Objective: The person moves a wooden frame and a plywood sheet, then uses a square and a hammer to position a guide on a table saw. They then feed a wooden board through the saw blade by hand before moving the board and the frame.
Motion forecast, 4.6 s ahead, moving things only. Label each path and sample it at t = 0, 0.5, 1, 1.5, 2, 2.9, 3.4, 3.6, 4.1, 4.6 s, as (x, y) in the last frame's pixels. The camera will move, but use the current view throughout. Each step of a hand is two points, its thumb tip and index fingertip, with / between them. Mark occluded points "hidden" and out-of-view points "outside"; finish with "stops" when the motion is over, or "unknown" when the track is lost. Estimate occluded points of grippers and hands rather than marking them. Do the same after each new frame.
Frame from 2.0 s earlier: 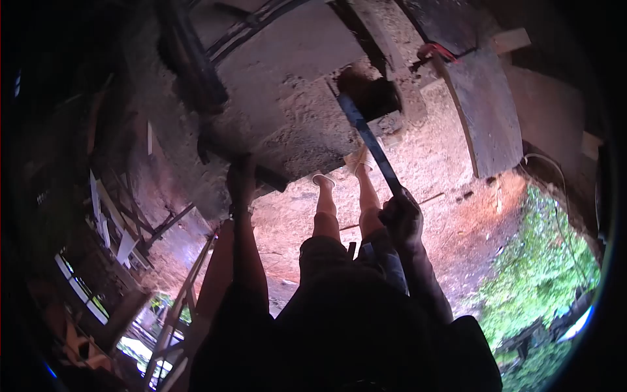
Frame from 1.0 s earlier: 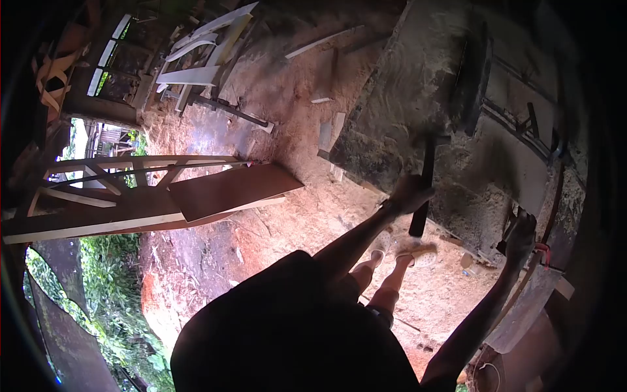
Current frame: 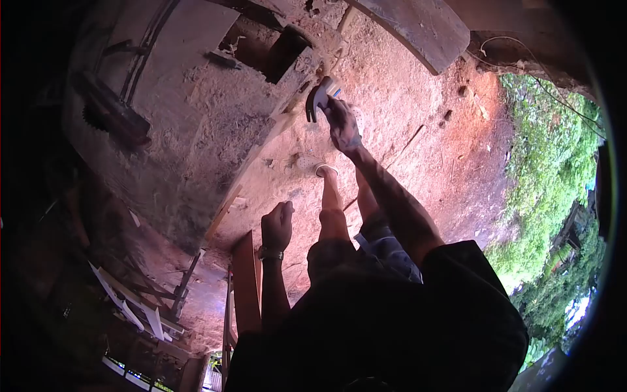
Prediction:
left hand: (289, 204)/(290, 210) (340, 165)/(340, 169) (358, 129)/(356, 132) (339, 88)/(345, 83) (332, 81)/(345, 72) (336, 74)/(346, 67) (340, 81)/(345, 80) (345, 114)/(350, 114) (356, 168)/(356, 168) (282, 253)/(289, 251)
right hand: (324, 111)/(327, 98) (317, 102)/(318, 91) (357, 72)/(349, 78) (351, 49)/(343, 56) (349, 49)/(344, 57) (350, 46)/(347, 54) (348, 47)/(346, 57) (346, 47)/(344, 56) (364, 89)/(355, 95) (430, 174)/(430, 175)

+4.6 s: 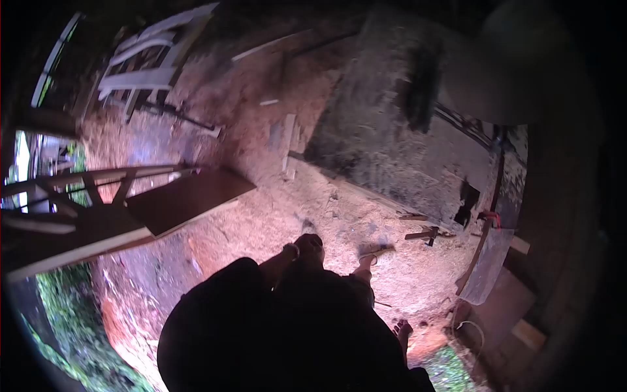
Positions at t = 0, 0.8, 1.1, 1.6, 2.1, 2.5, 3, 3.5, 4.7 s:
long curved pale wooden board: (137, 50) (137, 50) (137, 50) (133, 40) (125, 48) (120, 64) (127, 67) (144, 77) (157, 81)
left hand: (320, 243)/(318, 247) (215, 209)/(216, 210) (162, 160)/(170, 162) (157, 141)/(161, 142) (131, 101)/(135, 102) (139, 74)/(133, 83) (143, 78)/(138, 86) (168, 101)/(161, 108) (177, 121)/(181, 121)
right hand: (404, 320)/(400, 321) (235, 108)/(239, 110) (189, 65)/(194, 68) (172, 44)/(180, 31) (158, 58)/(166, 43) (132, 92)/(138, 81) (144, 97)/(148, 90) (168, 117)/(173, 108) (176, 114)/(190, 113)

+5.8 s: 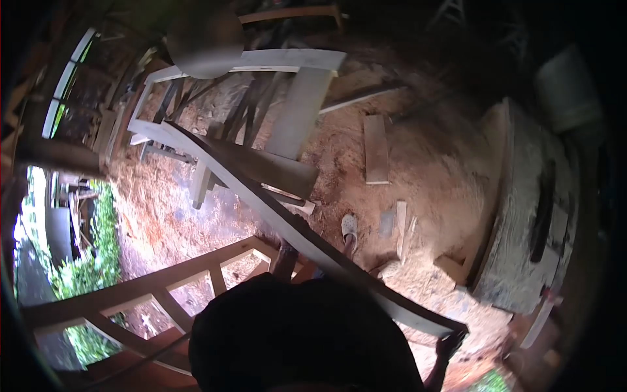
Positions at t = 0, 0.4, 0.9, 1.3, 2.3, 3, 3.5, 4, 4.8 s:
long curved pale wooden board: (299, 235) (365, 286) (430, 342) (455, 351) (476, 361) (480, 360) (483, 355) (483, 362) (440, 375)
left hand: (286, 218)/(296, 218) (334, 244)/(342, 250) (432, 307)/(433, 314) (466, 331)/(465, 337) (475, 359)/(474, 365) (484, 342)/(485, 349) (483, 328)/(485, 335) (492, 335)/(492, 340) (441, 382)/(438, 380)
right hand: (443, 335)/(462, 327) (439, 361)/(462, 343) outside outside outside outside outside outside outside

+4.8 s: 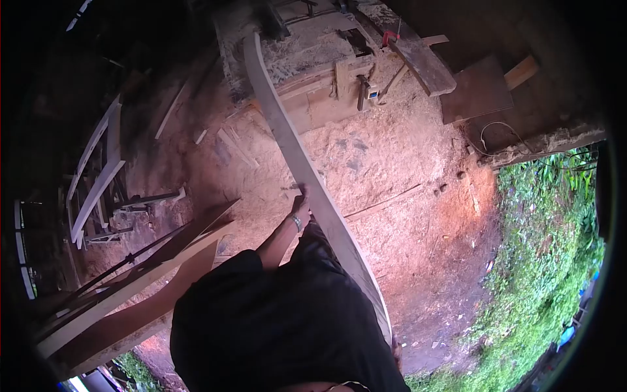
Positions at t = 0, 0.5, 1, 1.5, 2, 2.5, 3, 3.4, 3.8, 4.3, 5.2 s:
long curved pale wooden board: (310, 184) (325, 183) (325, 171) (325, 166) (322, 154) (317, 140) (312, 128) (311, 122) (308, 115) (305, 101) (300, 91)
left hand: (305, 184)/(316, 191) (334, 203)/(323, 199) (328, 155)/(321, 151) (329, 146)/(321, 143) (327, 136)/(317, 133) (319, 122)/(309, 120) (316, 107)/(306, 107) (312, 100)/(303, 100) (307, 91)/(300, 92) (301, 79)/(291, 81) (294, 63)/(292, 72)
right hand: (392, 337)/(386, 343) (390, 334)/(390, 335) (380, 324)/(383, 319) (384, 319)/(378, 310) (381, 307)/(374, 299) unknown

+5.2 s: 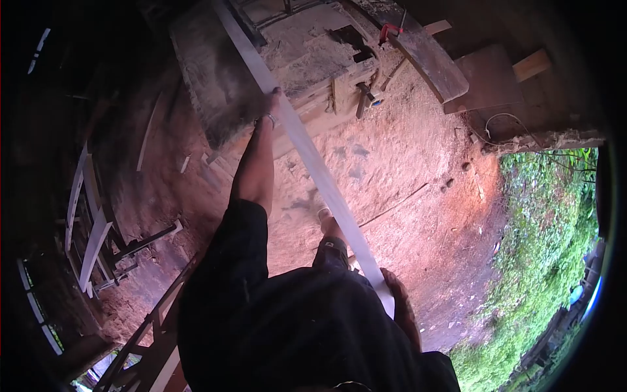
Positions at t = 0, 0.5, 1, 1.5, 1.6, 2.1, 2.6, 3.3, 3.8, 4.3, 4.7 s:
long curved pale wooden board: (296, 130) (293, 127) (287, 117) (281, 107) (281, 106) (275, 96) (273, 95) (269, 88) (260, 72) stops
left hand: (280, 86)/(278, 96) (270, 72)/(268, 82) (260, 58)/(262, 66) (257, 49)/(254, 57) (256, 49)/(253, 57) (253, 45)/(249, 52) (256, 58)/(252, 60) (253, 54)/(247, 54) (247, 50)/(243, 53) (246, 45)/(242, 50) (244, 44)/(242, 49)
right hand: (388, 274)/(377, 269) (381, 263)/(374, 262) (371, 245)/(366, 248) (366, 234)/(361, 236) (364, 232)/(360, 234) (362, 232)/(360, 221) (348, 219)/(348, 224) (346, 209)/(346, 208) (338, 187)/(339, 195) (318, 195)/(339, 165) (321, 195)/(335, 165)

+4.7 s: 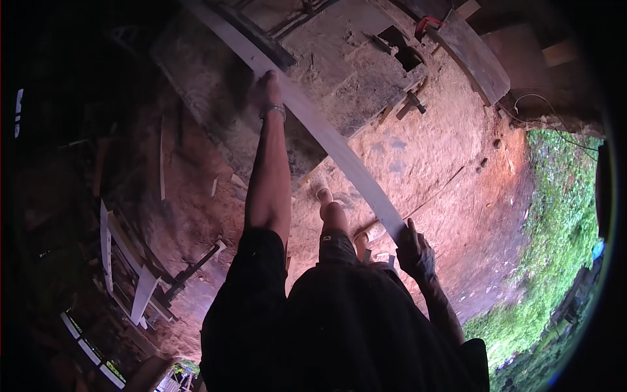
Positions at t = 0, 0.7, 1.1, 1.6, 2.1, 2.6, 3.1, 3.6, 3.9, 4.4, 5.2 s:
long curved pale wooden board: (308, 116) (302, 114) (312, 118) (307, 114) (300, 107) (313, 129) (309, 116) (297, 106) (295, 102) (304, 113) (286, 94)
left hand: (270, 70)/(265, 75) (280, 78)/(270, 76) (294, 94)/(282, 92) (281, 80)/(273, 79) (273, 72)/(265, 73) (297, 102)/(285, 96) (285, 87)/(281, 85) (271, 73)/(268, 72) (262, 67)/(263, 71) (281, 87)/(276, 87) (259, 69)/(254, 69)
right hand: (400, 251)/(412, 222) (390, 243)/(391, 216) (391, 237)/(391, 210) (386, 220)/(383, 192) (369, 212)/(368, 185) (363, 208)/(360, 176) (353, 191)/(350, 156) (341, 171)/(334, 134) (332, 163)/(326, 131) (326, 161)/(337, 153) (308, 136)/(318, 121)

